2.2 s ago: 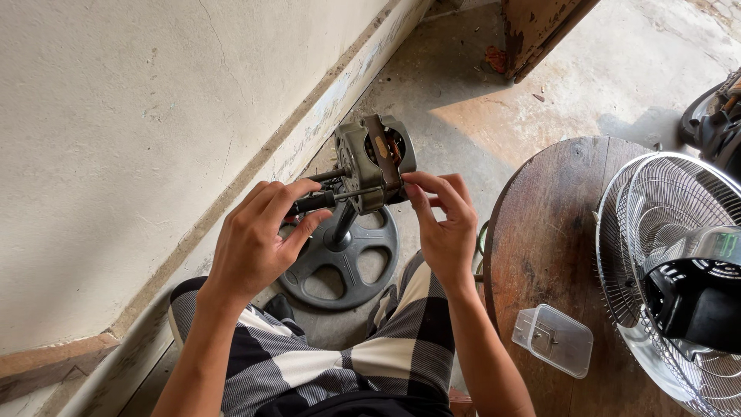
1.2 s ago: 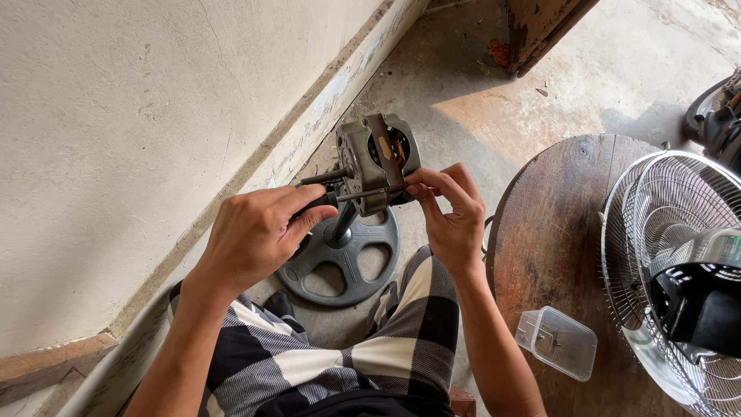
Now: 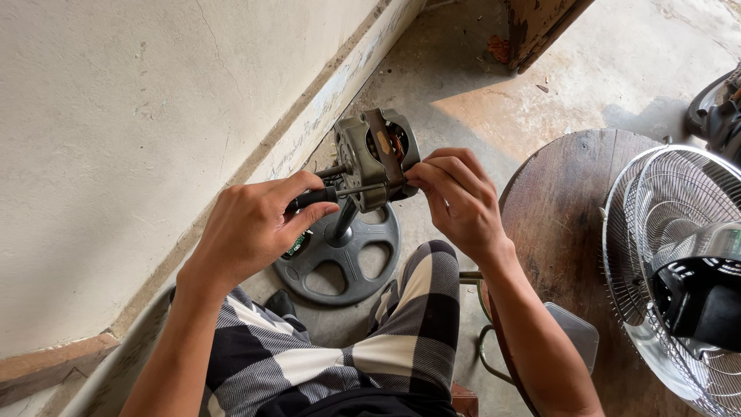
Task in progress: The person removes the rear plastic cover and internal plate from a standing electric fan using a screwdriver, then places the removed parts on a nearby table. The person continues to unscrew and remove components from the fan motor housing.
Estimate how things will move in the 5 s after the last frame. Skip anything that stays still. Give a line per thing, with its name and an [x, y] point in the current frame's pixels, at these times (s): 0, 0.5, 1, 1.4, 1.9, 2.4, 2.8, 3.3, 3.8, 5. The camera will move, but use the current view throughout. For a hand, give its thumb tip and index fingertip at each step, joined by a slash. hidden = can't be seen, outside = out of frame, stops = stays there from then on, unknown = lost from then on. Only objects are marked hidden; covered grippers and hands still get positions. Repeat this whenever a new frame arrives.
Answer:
left hand: [331, 215]/[318, 199] [330, 214]/[316, 202] [326, 217]/[315, 195] [325, 219]/[316, 200] [328, 220]/[318, 203] [318, 213]/[314, 203] [317, 211]/[314, 203] [325, 216]/[319, 194] stops
right hand: [413, 179]/[412, 170] [413, 177]/[413, 167] [411, 180]/[412, 167] [412, 180]/[412, 169] [413, 180]/[412, 169] [406, 183]/[404, 175] stops

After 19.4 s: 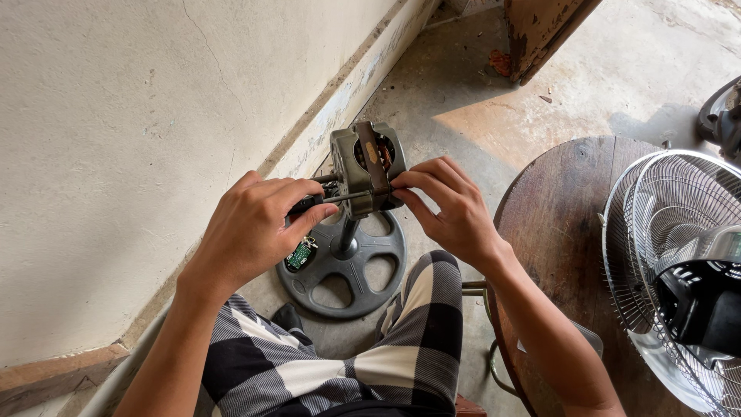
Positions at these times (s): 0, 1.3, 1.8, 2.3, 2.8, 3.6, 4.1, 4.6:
black-handled screwdriver: [314, 203] [314, 202] [310, 204] [316, 230] [376, 290] [421, 321] [442, 304] [474, 283]
small metal nut: hidden [392, 188] [393, 187] [403, 211] [410, 279] [438, 310] [448, 302] [472, 292]
left hand: [330, 217]/[319, 201] [329, 215]/[317, 204] [328, 218]/[314, 207] [342, 256]/[322, 230] [397, 295]/[393, 272] [443, 327]/[444, 310] [465, 313]/[464, 304] [492, 294]/[491, 298]
right hand: [397, 195]/[397, 182] [397, 195]/[396, 180] [398, 196]/[398, 180] [406, 227]/[408, 211] [416, 296]/[414, 281] [457, 325]/[454, 316] [466, 322]/[474, 311] [499, 302]/[510, 293]

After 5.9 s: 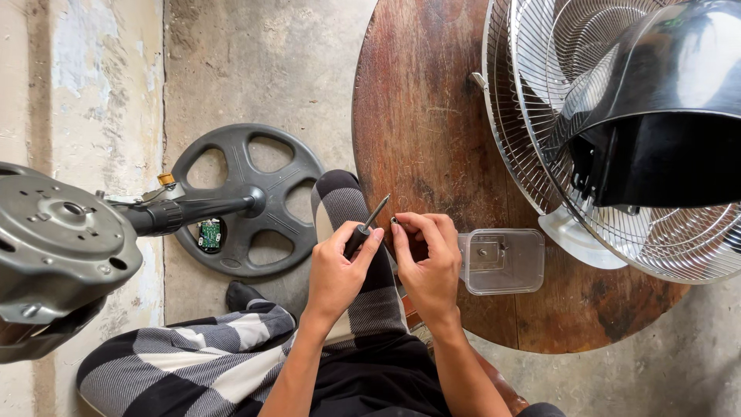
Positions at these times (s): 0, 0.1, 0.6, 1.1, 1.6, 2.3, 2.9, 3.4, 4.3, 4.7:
black-handled screwdriver: [362, 232] [361, 230] [324, 293] outside outside outside outside outside outside outside
left hand: [380, 233]/[370, 240] [377, 232]/[369, 238] [344, 297]/[333, 292] outside outside outside outside [2, 389]/outside outside outside
right hand: [395, 228]/[400, 215] [395, 227]/[400, 215] [398, 256]/[418, 229] [186, 403]/[171, 383] outside [12, 313]/outside [20, 305]/outside [27, 298]/outside [25, 296]/outside [22, 298]/[9, 286]

